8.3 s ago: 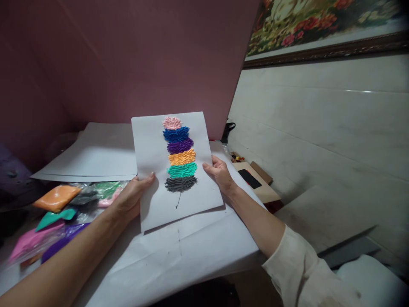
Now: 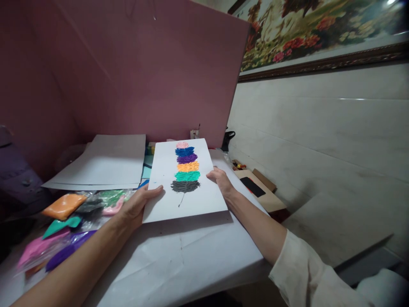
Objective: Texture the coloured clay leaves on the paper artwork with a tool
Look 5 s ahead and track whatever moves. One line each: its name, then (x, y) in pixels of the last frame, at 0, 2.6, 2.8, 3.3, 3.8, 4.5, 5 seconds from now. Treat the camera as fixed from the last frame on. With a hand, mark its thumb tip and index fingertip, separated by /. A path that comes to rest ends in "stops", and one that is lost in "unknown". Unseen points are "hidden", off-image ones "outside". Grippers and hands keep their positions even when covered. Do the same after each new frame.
paper artwork with coloured clay leaf: (185, 177) (170, 160) (130, 128) (112, 126) (107, 124) (140, 147) (187, 196)
clear plastic fork: hidden hidden hidden hidden hidden (173, 185) (189, 155)
right hand: (208, 176)/(207, 172) (217, 160)/(213, 162) (228, 156)/(224, 159) (209, 172)/(205, 171) (192, 176)/(188, 180) (180, 190)/(178, 194) (190, 164)/(189, 166)

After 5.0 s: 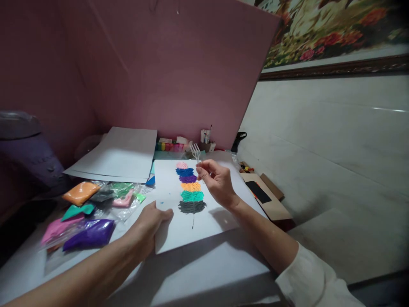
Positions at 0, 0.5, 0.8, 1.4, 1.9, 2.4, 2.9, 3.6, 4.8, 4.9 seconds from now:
paper artwork with coloured clay leaf: (192, 198) (192, 205) (190, 209) stops
clear plastic fork: (198, 159) (194, 167) (188, 186) (183, 210) (170, 167) (169, 189) (171, 194) stops
left hand: (177, 213)/(175, 203) (187, 263)/(198, 236) (179, 267)/(191, 249) (174, 213)/(179, 224) (182, 167)/(177, 170) (178, 181)/(175, 185) (180, 188)/(174, 194) (181, 186)/(173, 192) (179, 191)/(174, 198) (178, 189)/(173, 196)
right hand: (198, 169)/(197, 170) (196, 176)/(196, 181) (193, 191)/(190, 196) (189, 219)/(186, 217) (181, 245)/(186, 251) (182, 241)/(187, 246) stops

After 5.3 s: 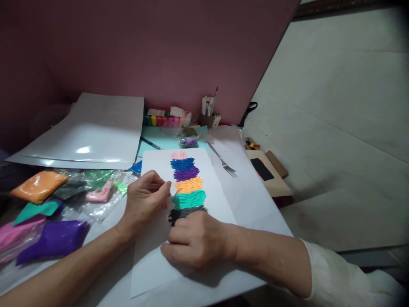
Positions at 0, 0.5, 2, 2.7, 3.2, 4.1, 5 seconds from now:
clear plastic fork: (160, 191) (160, 190) (159, 192) (160, 191) (160, 192) (160, 191) (153, 169)
left hand: (173, 183)/(163, 192) (172, 185)/(162, 194) (170, 187)/(164, 193) (171, 186)/(164, 193) (171, 186)/(163, 194) (167, 188)/(163, 193) (158, 168)/(150, 174)

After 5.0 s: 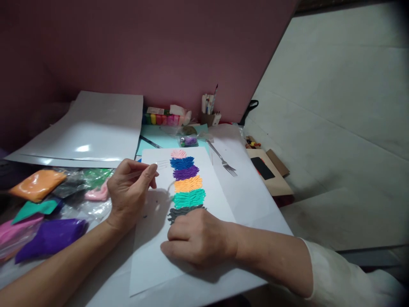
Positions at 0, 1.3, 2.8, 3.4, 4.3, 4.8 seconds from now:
clear plastic fork: (152, 168) (149, 173) (137, 161) (141, 166) (135, 160) (138, 159)
left hand: (157, 167)/(149, 172) (159, 171)/(157, 172) (159, 168)/(157, 165) (161, 172)/(158, 168) (154, 166)/(155, 170) (153, 166)/(155, 171)
right hand: (176, 245)/(178, 250) (176, 247)/(178, 251) (178, 246)/(181, 250) (179, 248)/(179, 251) (179, 248)/(179, 251) (212, 170)/(205, 163)

